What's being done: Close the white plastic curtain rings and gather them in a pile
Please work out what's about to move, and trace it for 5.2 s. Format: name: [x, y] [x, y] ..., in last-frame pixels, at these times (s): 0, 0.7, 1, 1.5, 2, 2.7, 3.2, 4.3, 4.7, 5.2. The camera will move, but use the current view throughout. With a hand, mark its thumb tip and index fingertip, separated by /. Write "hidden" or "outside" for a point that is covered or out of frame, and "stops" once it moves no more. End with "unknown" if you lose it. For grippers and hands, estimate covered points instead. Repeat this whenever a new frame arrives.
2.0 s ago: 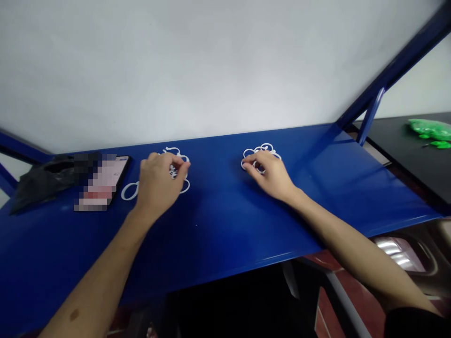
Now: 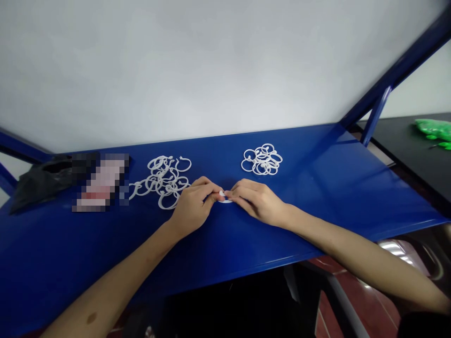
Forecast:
white plastic curtain ring: [225, 196] [262, 165] hidden hidden hidden hidden hidden hidden hidden hidden
white plastic curtain ring: hidden hidden hidden [202, 173] [225, 188] [236, 192] [227, 190] [263, 161] hidden hidden
left hand: [220, 190]/[223, 198] [186, 180]/[189, 180] [188, 183]/[191, 178] [199, 171]/[199, 164] [219, 186]/[221, 179] [216, 189]/[223, 177] [220, 183]/[220, 181] [204, 188]/[213, 179] [204, 182]/[208, 182] [198, 172]/[192, 178]
right hand: [232, 201]/[226, 202] [262, 161]/[261, 162] [255, 162]/[254, 163] [240, 178]/[236, 176] [228, 192]/[227, 191] [235, 188]/[235, 184] [238, 187]/[225, 183] [260, 158]/[258, 160] [262, 165]/[259, 167] [250, 170]/[243, 171]

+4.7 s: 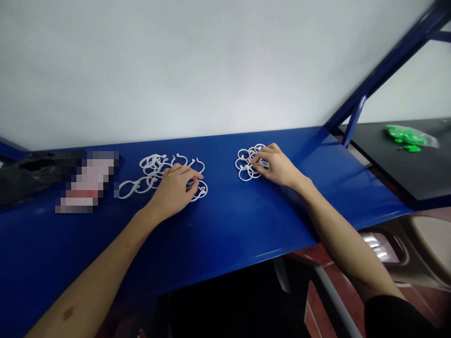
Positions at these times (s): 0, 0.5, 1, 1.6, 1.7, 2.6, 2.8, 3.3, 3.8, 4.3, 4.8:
white plastic curtain ring: [200, 188] [200, 178] [216, 187] [227, 183] [225, 185] [221, 187] [220, 190] [222, 187] [246, 173] hidden hidden
white plastic curtain ring: hidden hidden hidden hidden hidden hidden hidden hidden hidden [213, 182] [228, 196]
left hand: [199, 180]/[202, 181] [194, 170]/[188, 176] [207, 181]/[202, 185] [219, 191]/[219, 195] [218, 189]/[218, 195] [216, 183]/[218, 189] [216, 187]/[220, 193] [221, 191]/[224, 187] [198, 176]/[205, 176] [212, 184]/[212, 188] [220, 190]/[224, 192]
right hand: [255, 164]/[252, 166] [244, 168]/[237, 169] [221, 195]/[223, 190] [228, 186]/[224, 169] [228, 185]/[225, 166] [226, 190]/[225, 176] [228, 193]/[225, 192] [234, 187]/[227, 186] [242, 171]/[239, 172] [235, 182]/[230, 171] [233, 191]/[227, 187]

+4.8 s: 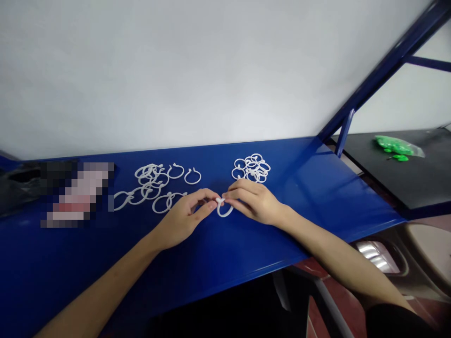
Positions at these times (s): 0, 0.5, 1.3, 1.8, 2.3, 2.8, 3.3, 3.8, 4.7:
white plastic curtain ring: [225, 207] [256, 179] hidden hidden hidden hidden hidden hidden hidden
white plastic curtain ring: [197, 209] [197, 209] [211, 206] [219, 197] [216, 205] [254, 175] [264, 182] [266, 187] [266, 187]
white plastic curtain ring: [192, 176] [192, 176] [192, 176] [192, 176] [192, 176] [192, 176] [192, 176] [192, 176] [219, 194]
left hand: [216, 201]/[221, 203] [195, 202]/[196, 202] [210, 196]/[214, 197] [213, 195]/[214, 195] [210, 200]/[213, 209] [208, 193]/[206, 183] [198, 189]/[195, 185] [198, 188]/[197, 184] [220, 207]/[223, 209]
right hand: [230, 202]/[223, 198] [256, 178]/[255, 181] [237, 189]/[234, 186] [226, 199]/[222, 193] [227, 210]/[220, 211] [253, 169]/[250, 169] [266, 180]/[265, 180] [267, 173]/[265, 173] [226, 196]/[227, 195]

